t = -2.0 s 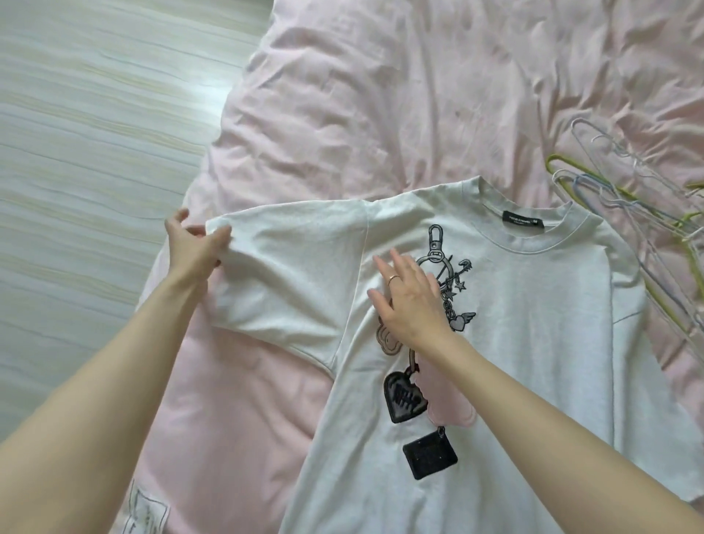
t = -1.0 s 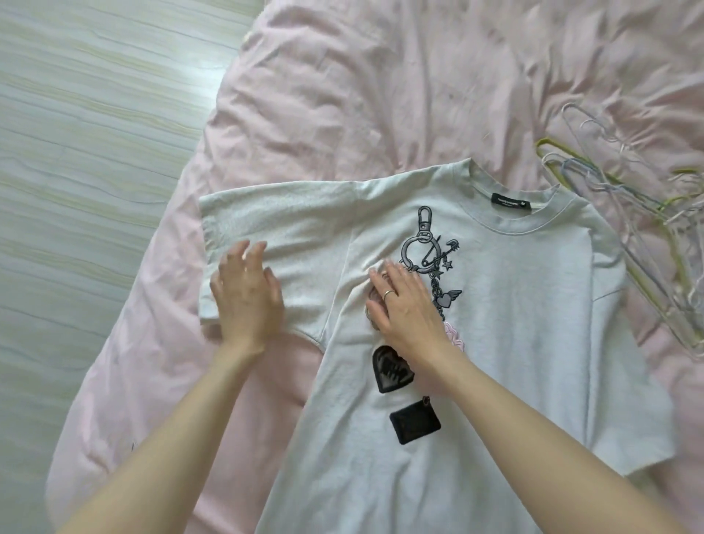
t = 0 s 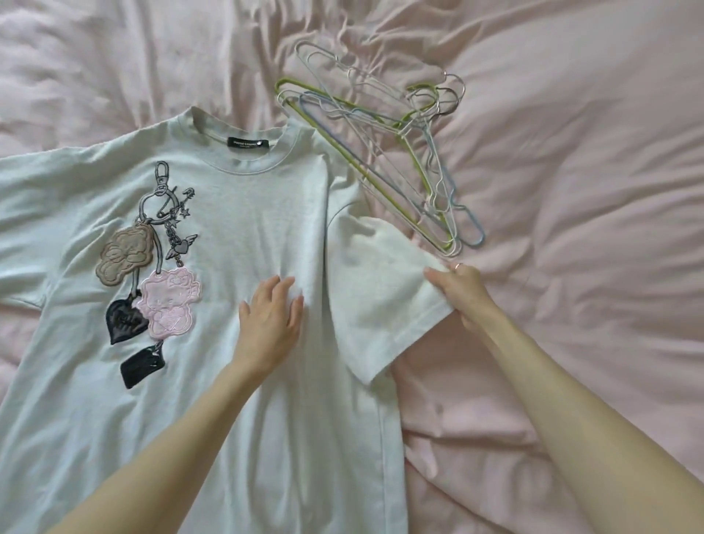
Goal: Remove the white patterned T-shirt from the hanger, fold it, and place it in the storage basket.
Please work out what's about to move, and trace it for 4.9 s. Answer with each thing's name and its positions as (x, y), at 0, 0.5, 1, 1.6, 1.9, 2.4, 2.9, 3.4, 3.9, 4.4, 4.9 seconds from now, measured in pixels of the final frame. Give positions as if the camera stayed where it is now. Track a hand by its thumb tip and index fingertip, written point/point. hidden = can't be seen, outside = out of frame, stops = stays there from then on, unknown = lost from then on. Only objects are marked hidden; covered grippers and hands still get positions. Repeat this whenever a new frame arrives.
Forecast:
white patterned T-shirt: (215, 341) (231, 327) (239, 324) (227, 335) (216, 347) (200, 365) (204, 426) (211, 399) (209, 412) (208, 422) (205, 434)
left hand: (297, 296)/(290, 279) (349, 300)/(348, 274) (353, 305)/(348, 273) (351, 341)/(355, 308) (338, 411)/(338, 388) (285, 523)/(296, 473) outside/(305, 515) outside outside outside outside
right hand: (424, 273)/(423, 274) (510, 197)/(513, 202) (502, 239)/(494, 272) (500, 311)/(496, 312) (419, 396)/(416, 401) (384, 486)/(386, 483) (446, 532)/(436, 531) outside outside outside outside

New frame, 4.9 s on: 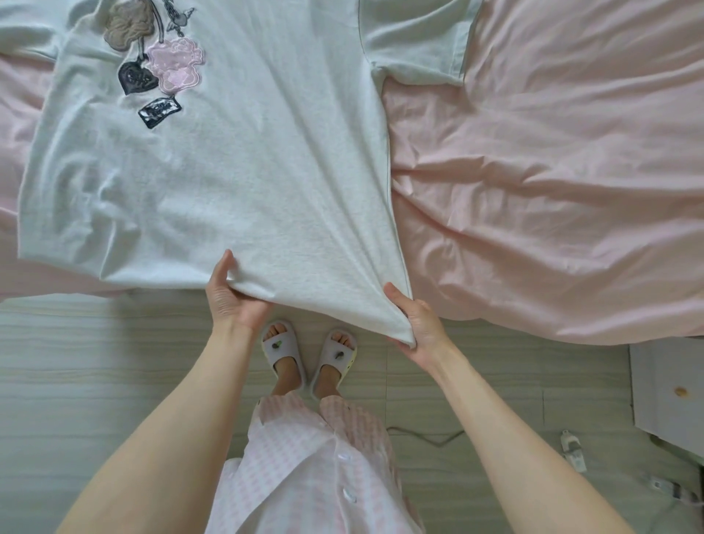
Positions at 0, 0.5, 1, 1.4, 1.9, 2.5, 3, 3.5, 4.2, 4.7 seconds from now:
white patterned T-shirt: (222, 123) (223, 131) (229, 135) (238, 141) (243, 135) (231, 135) (230, 139) (251, 139) stops
left hand: (245, 248)/(255, 240) (235, 301)/(240, 297) (240, 339)/(242, 334) (105, 292)/(100, 276) (65, 240)/(71, 233) (37, 276)/(51, 274) (36, 318)/(40, 318) (3, 318)/(34, 319) (25, 322)/(33, 312) outside
right hand: (380, 285)/(373, 298) (398, 297)/(409, 327) (398, 311)/(404, 307) (294, 253)/(304, 220) (170, 260)/(179, 221) (154, 284)/(170, 256) (145, 303)/(158, 274) (207, 295)/(206, 312) (230, 316)/(236, 316) (117, 135)/(138, 133)

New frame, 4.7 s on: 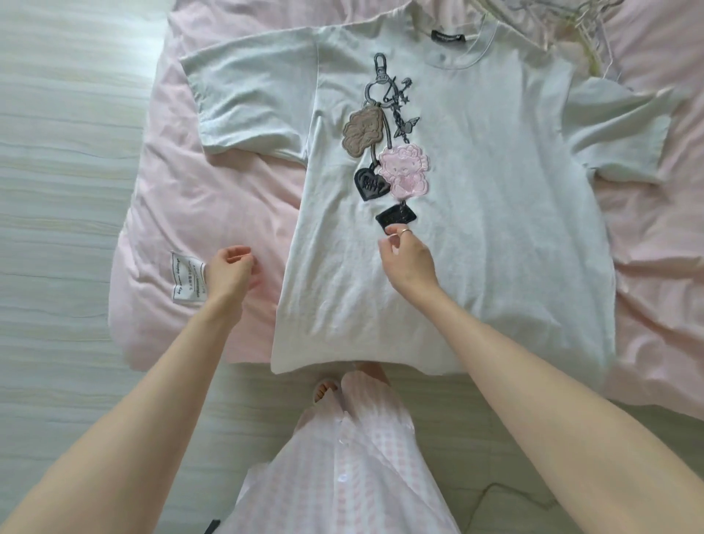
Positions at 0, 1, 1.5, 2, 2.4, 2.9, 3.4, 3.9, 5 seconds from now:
white patterned T-shirt: (445, 215) (447, 179) (452, 203) (453, 188) (443, 171) (438, 164) (439, 174) (438, 178) (472, 173)
left hand: (249, 259)/(248, 248) (322, 42)/(326, 33) (307, 134)/(296, 133) (323, 151)/(321, 154) (320, 144)/(320, 154) (315, 157)/(313, 165) (303, 156)/(293, 156) (403, 163)/(406, 142) (457, 118)/(469, 130)
right hand: (383, 237)/(386, 229) (399, 64)/(379, 94) (404, 97)/(403, 96) (388, 41)/(408, 33) (321, 38)/(329, 42) (327, 26)/(337, 20) (343, 128)/(344, 101) (502, 156)/(514, 144) (541, 164)/(528, 164)

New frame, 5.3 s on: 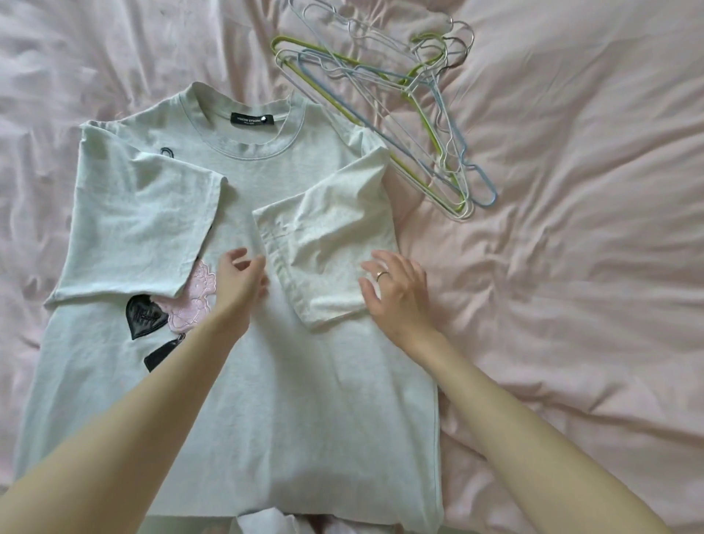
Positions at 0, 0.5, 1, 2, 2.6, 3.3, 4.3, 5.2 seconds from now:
white patterned T-shirt: (236, 308) (245, 307) (260, 287) (251, 312) (244, 323) (233, 361) (211, 448) outside
left hand: (259, 254)/(252, 252) (386, 165)/(361, 179) (393, 147)/(384, 151) (288, 237)/(281, 201) (229, 372)/(228, 343) (65, 496)/(20, 479) outside outside
right hand: (363, 280)/(365, 272) (375, 256)/(398, 256) (395, 259)/(410, 299) (318, 244)/(330, 215) (392, 369)/(423, 338) (402, 517)/(418, 506) outside outside/(573, 497)

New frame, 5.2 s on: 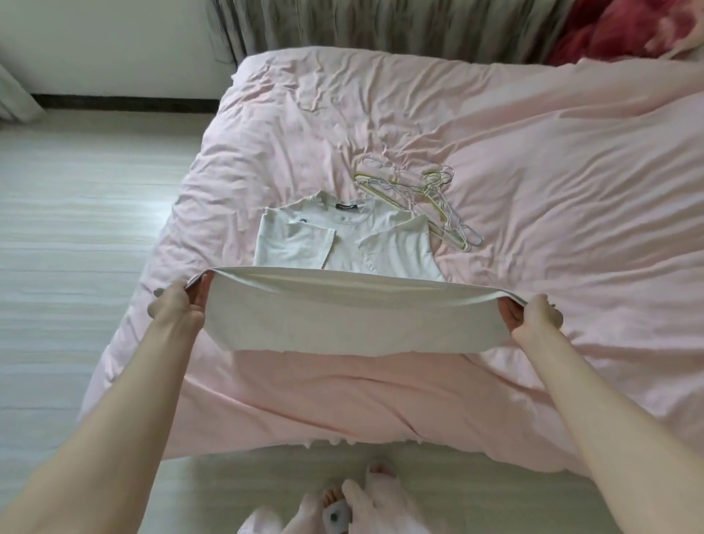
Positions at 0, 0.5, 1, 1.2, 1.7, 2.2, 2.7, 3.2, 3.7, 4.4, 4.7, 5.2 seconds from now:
white patterned T-shirt: (352, 297) (351, 249) (345, 231) (344, 233) (343, 239) stops
left hand: (199, 275)/(181, 279) (214, 220)/(209, 224) (239, 198)/(234, 203) (248, 197)/(253, 200) (282, 212)/(286, 205) (254, 263)/(262, 257) (250, 311)/(258, 303) (253, 292)/(259, 289) (264, 292)/(271, 286) (257, 299)/(260, 299) (265, 293)/(270, 298) (267, 296)/(266, 298)
right hand: (535, 294)/(530, 295) (471, 218)/(467, 214) (443, 202)/(441, 198) (435, 194)/(429, 194) (380, 188)/(375, 186) (357, 260)/(355, 266) (335, 299)/(339, 290) (337, 302)/(340, 294) (337, 299)/(340, 294) (270, 282)/(270, 281) stops

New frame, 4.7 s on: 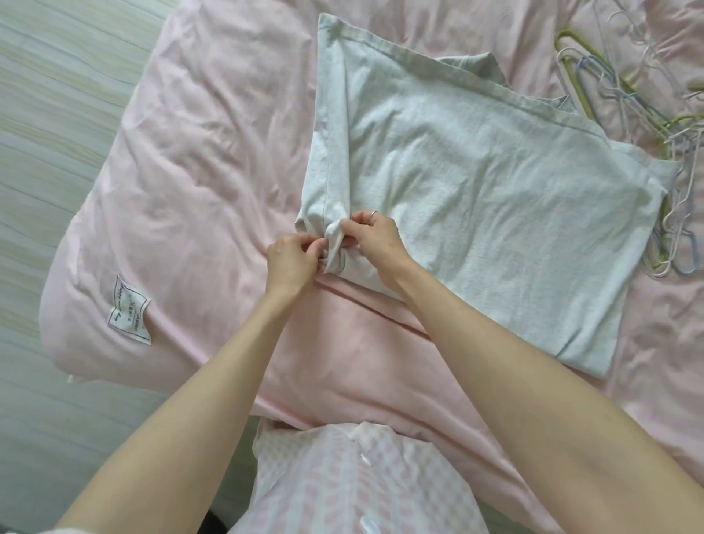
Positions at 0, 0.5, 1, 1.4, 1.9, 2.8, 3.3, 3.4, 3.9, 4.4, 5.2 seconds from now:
white patterned T-shirt: (481, 193) (481, 194) (480, 194) (477, 196) (468, 197) (464, 198) (473, 202) (471, 201) (466, 205) (480, 213) (444, 198)
left hand: (323, 240)/(328, 247) (325, 245)/(322, 242) (324, 241)/(328, 244) (269, 215)/(272, 218) (263, 219)/(262, 238) (264, 216)/(251, 242) (293, 239)/(292, 264) (327, 251)/(324, 274) (403, 287)/(403, 303) (402, 291)/(387, 299) (437, 296)/(438, 264)
right hand: (341, 224)/(342, 228) (340, 227)/(336, 231) (348, 232)/(342, 236) (330, 254)/(336, 229) (348, 248)/(351, 237) (412, 268)/(423, 235) (503, 319)/(514, 300) (539, 332)/(555, 317) (593, 355)/(603, 363) (598, 360)/(605, 366) (623, 306)/(609, 300)

